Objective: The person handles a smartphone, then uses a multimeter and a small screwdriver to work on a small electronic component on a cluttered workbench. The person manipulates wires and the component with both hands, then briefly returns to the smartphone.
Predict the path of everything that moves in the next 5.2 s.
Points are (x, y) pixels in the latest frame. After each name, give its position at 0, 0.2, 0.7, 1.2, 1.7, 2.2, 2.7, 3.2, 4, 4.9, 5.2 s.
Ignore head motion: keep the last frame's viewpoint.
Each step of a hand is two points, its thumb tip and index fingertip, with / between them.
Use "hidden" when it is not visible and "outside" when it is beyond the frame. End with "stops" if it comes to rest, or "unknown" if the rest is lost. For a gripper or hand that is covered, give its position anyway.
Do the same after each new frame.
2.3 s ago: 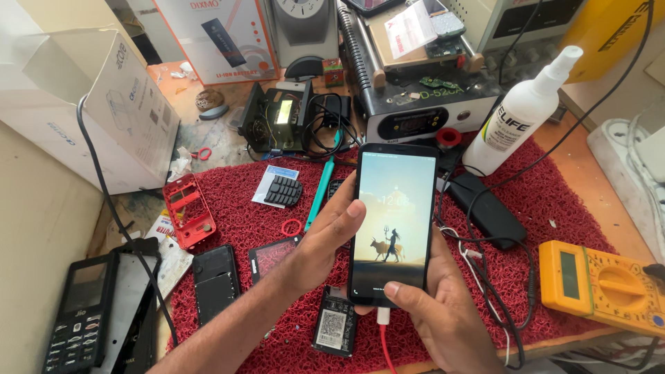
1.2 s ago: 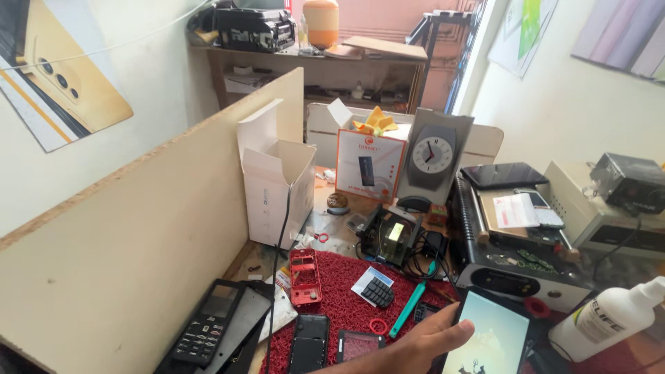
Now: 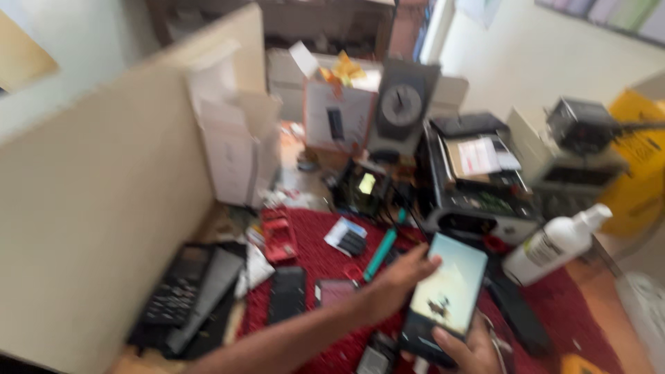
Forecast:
black smartphone: (445, 298) (443, 303) (440, 302) (440, 300) (440, 300) (459, 315) (636, 371) (618, 310) (573, 306) (568, 313) (568, 313)
left hand: (436, 255)/(451, 259) (431, 257)/(448, 261) (422, 262)/(442, 268) (425, 264)/(446, 262) (425, 263)/(446, 264) (415, 259)/(443, 276) (432, 271)/(446, 296) (441, 273)/(448, 305) (422, 246)/(429, 279) (430, 261)/(431, 290) (430, 262)/(432, 292)
right hand: (440, 332)/(448, 292) (432, 346)/(442, 301) (430, 358)/(440, 297) (428, 357)/(440, 298) (429, 349)/(438, 303) (490, 341)/(446, 302) outside/(657, 373) outside/(629, 293) (595, 284)/(585, 297) outside outside

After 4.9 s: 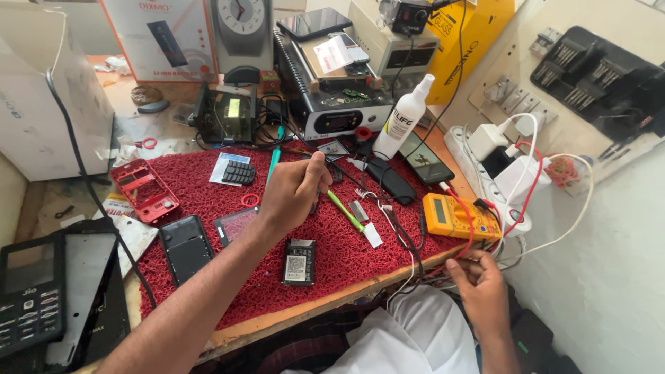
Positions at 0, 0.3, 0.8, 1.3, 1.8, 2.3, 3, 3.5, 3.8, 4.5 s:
yellow multimeter: (460, 218) (460, 218) (460, 218) (460, 218) (460, 218) (450, 220) (476, 235) (478, 250) (506, 247) (453, 194)
red charging cable: (469, 237) (470, 235) (461, 225) (436, 260) (434, 237) (443, 240) stops
left hand: (320, 156)/(328, 183) (321, 157)/(329, 184) (324, 159)/(330, 186) (322, 159)/(328, 186) (325, 161)/(329, 188) (325, 163)/(326, 190) (339, 175)/(319, 198) (344, 179)/(320, 203) (342, 175)/(319, 201) (345, 180)/(320, 204)
right hand: (452, 261)/(456, 254) (455, 255)/(463, 253) (456, 237)/(461, 224) (404, 197)/(406, 196) (434, 237)/(441, 221) (428, 247)/(437, 185) (450, 251)/(477, 208) (459, 274)/(483, 225) (489, 233)/(534, 216) (426, 199)/(456, 176)

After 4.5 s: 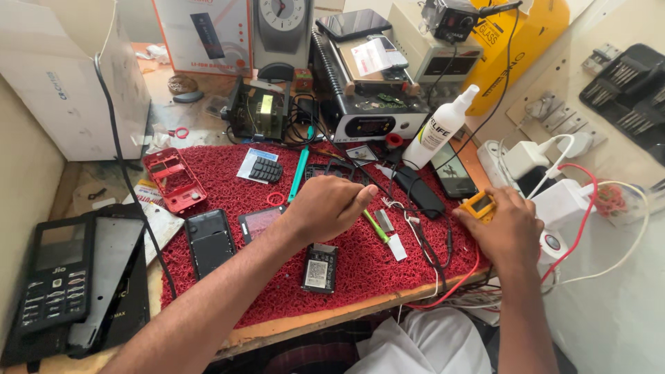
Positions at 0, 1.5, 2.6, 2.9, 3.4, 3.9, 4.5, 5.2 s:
right hand: (454, 215)/(488, 193) (391, 122)/(383, 97) (382, 129)/(374, 98) (383, 128)/(375, 96) (384, 130)/(377, 91) (385, 127)/(380, 98) (383, 129)/(372, 103) (387, 127)/(375, 94)

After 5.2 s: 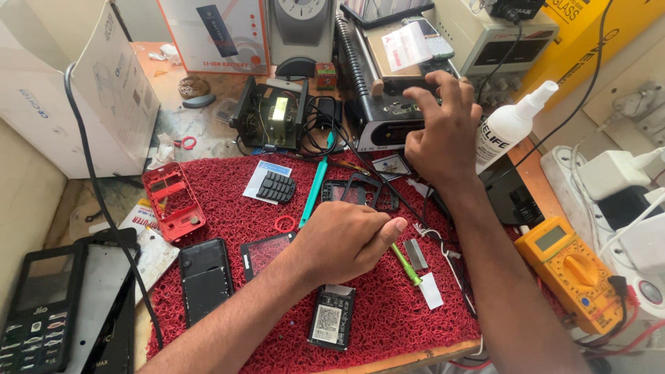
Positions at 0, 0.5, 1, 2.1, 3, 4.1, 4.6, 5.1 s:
left hand: (401, 224)/(371, 243) (400, 223)/(370, 244) (401, 224)/(372, 243) (401, 224)/(372, 244) (400, 224)/(372, 244) (350, 164)/(346, 162) (356, 167)/(353, 161) (358, 169)/(352, 162)
right hand: (423, 133)/(408, 94) (419, 135)/(401, 103) (419, 135)/(404, 98) (416, 141)/(401, 101) (396, 128)/(398, 115) (364, 155)/(355, 154) (377, 148)/(363, 161) (377, 160)/(373, 166)

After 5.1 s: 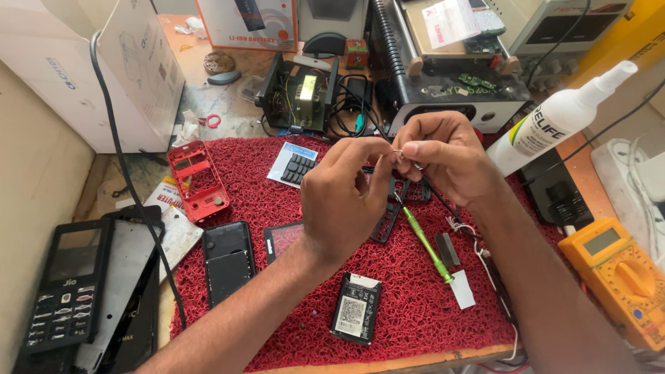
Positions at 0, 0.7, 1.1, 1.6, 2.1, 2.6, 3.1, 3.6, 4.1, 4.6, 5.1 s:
tiny electronic component with thin wires: (398, 153) (391, 150) (390, 150) (391, 152) (392, 151) (389, 152) stops
right hand: (411, 146)/(406, 152) (400, 151)/(399, 150) (401, 149)/(399, 149) (413, 142)/(399, 149) (405, 153)/(399, 154) (402, 152)/(398, 154) (399, 151)/(399, 151) (398, 151)/(395, 153) (402, 155)/(394, 153) (398, 155)/(395, 153) (396, 154)/(395, 153)

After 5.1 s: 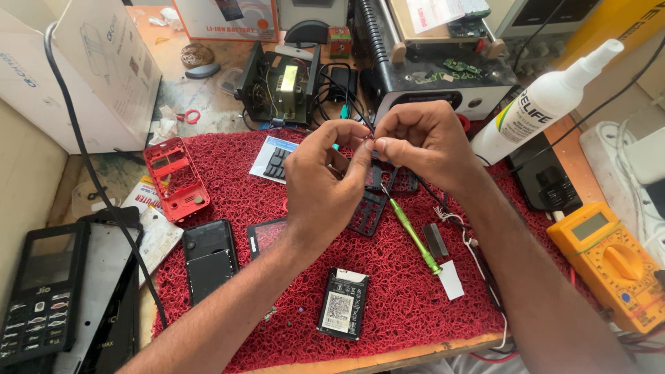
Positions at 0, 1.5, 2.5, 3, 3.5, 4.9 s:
right hand: (381, 145)/(380, 144) (382, 148)/(381, 148) (382, 148)/(381, 149) (405, 115)/(404, 91) (422, 112)/(425, 73) (379, 132)/(367, 137)

